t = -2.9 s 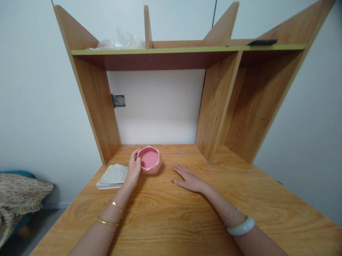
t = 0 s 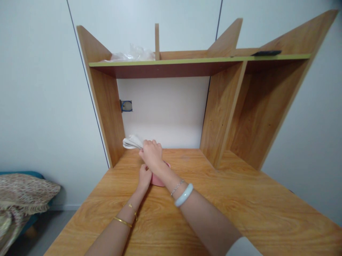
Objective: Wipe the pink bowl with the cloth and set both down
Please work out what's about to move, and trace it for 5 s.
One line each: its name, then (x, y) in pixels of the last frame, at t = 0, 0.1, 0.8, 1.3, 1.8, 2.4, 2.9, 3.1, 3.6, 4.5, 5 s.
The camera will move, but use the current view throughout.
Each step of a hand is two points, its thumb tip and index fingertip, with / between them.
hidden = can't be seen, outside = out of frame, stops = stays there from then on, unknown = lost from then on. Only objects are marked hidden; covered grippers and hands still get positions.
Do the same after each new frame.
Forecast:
pink bowl: hidden (161, 172) (161, 172) (160, 173) (160, 173) (162, 172) (163, 173) (163, 172) (162, 173) (168, 176) (173, 162)
light grey cloth: (134, 143) (152, 136) (184, 170) (185, 171) (185, 172) (189, 173) (197, 166) (207, 151) (173, 160) (189, 173) (187, 170)
right hand: (141, 150)/(143, 147) (158, 144)/(160, 141) (187, 178)/(188, 170) (188, 173)/(189, 173) (189, 171)/(189, 174) (192, 166)/(195, 161) (204, 157)/(199, 157) (213, 144)/(209, 144) (177, 155)/(177, 156) (176, 175)/(179, 163) (178, 166)/(180, 156)

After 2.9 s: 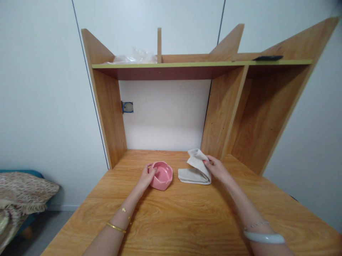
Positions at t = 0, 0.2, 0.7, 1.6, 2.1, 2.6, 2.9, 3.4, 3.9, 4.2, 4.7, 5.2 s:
pink bowl: (162, 176) (162, 175) (162, 175) (167, 179) (172, 165) (172, 169) (171, 173) (169, 171) (170, 165) (172, 168) (171, 176) (173, 165)
light grey cloth: (197, 169) (208, 155) (173, 163) (188, 177) (185, 174) (183, 180) (183, 179) (185, 178) (182, 179) (184, 180) (184, 180) hidden
left hand: (157, 168)/(154, 164) (157, 168)/(154, 164) (157, 166)/(155, 165) (166, 172)/(161, 160) (179, 181)/(169, 167) (174, 182)/(166, 163) (174, 184)/(165, 163) (167, 176)/(158, 156) (174, 179)/(162, 161) (175, 182)/(165, 162) (171, 185)/(164, 161) (176, 179)/(164, 161)
right hand: (204, 160)/(199, 160) (214, 148)/(209, 147) (177, 158)/(176, 159) (176, 178)/(179, 166) (178, 169)/(180, 159) (176, 172)/(185, 159) (179, 169)/(188, 156) (177, 169)/(184, 157) (174, 169)/(177, 161) (177, 169)/(188, 157) (179, 172)/(183, 155) unknown

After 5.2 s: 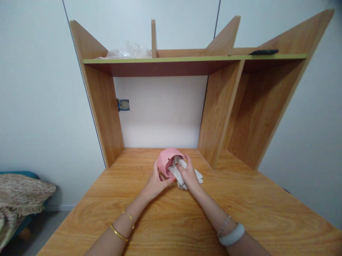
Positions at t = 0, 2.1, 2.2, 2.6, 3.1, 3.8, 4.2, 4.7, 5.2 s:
pink bowl: (170, 162) (167, 163) (170, 166) (168, 167) (166, 168) (167, 170) (167, 172) (169, 165) (166, 163)
left hand: (173, 176)/(161, 159) (172, 175)/(162, 162) (173, 178)/(164, 161) (170, 178)/(160, 159) (164, 174)/(160, 161) (166, 177)/(161, 161) (165, 181)/(161, 160) (167, 174)/(155, 155) (168, 175)/(162, 168)

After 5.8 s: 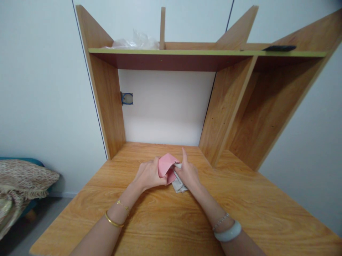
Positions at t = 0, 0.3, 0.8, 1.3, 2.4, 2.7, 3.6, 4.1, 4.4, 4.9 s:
pink bowl: (168, 167) (167, 165) (166, 166) (167, 157) (167, 161) (167, 158) (166, 169) (169, 156) (171, 165) (166, 167)
light grey cloth: (179, 180) (178, 179) (180, 179) (174, 178) (182, 179) (177, 179) (185, 183) (179, 180) (185, 182) (185, 176)
left hand: (167, 177)/(162, 162) (164, 171)/(162, 155) (161, 167)/(159, 153) (170, 169)/(163, 155) (166, 165)/(156, 148) (171, 170)/(162, 152) (165, 172)/(164, 154) (172, 171)/(163, 155) (172, 177)/(166, 158) (162, 166)/(160, 162)
right hand: (176, 165)/(184, 150) (176, 164)/(182, 150) (176, 165)/(181, 150) (173, 165)/(177, 153) (179, 163)/(182, 147) (176, 162)/(182, 150) (175, 167)/(175, 151) (175, 162)/(175, 154) (178, 163)/(185, 151) (179, 160)/(184, 149)

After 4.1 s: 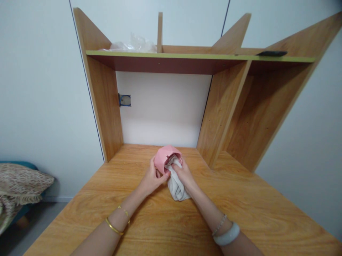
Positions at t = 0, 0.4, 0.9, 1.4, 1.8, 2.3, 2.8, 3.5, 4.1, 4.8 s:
pink bowl: (167, 159) (170, 168) (163, 169) (157, 158) (153, 154) (163, 157) (190, 161) (194, 164) (194, 164) (196, 167)
light grey cloth: (177, 182) (183, 184) (183, 178) (190, 179) (161, 183) stops
left hand: (169, 174)/(161, 157) (170, 180)/(164, 160) (160, 168)/(158, 164) (149, 157)/(152, 165) (146, 156)/(148, 163) (163, 164)/(157, 155) (159, 164)/(160, 163) (157, 164)/(156, 159) (157, 164)/(157, 162) (156, 165)/(157, 162)
right hand: (173, 165)/(173, 156) (176, 165)/(183, 153) (177, 162)/(182, 151) (194, 169)/(196, 170) (172, 168)/(171, 174) (171, 164)/(169, 156) (199, 160)/(197, 155) (204, 162)/(201, 161) (203, 162)/(201, 162) (204, 164)/(204, 166)

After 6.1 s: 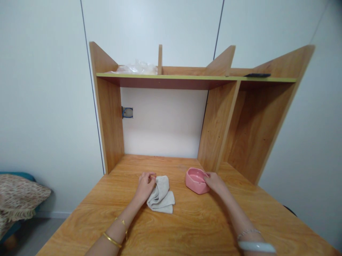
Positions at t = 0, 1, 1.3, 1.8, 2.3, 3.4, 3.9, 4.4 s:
light grey cloth: (161, 195) (159, 197) (160, 195) (165, 185) (172, 187) (163, 196) (168, 197) (209, 206)
left hand: (153, 177)/(156, 176) (157, 177)/(159, 177) (160, 180)/(160, 176) (146, 172)/(141, 165) (152, 182)/(157, 176) (154, 189)/(152, 193) (157, 182)/(152, 195) unknown
right hand: (206, 178)/(202, 178) (169, 204)/(173, 205) (169, 200)/(171, 195) (186, 179)/(187, 176) (191, 178)/(190, 175) (168, 184)/(164, 176) (178, 190)/(178, 182) (222, 204)/(218, 196)

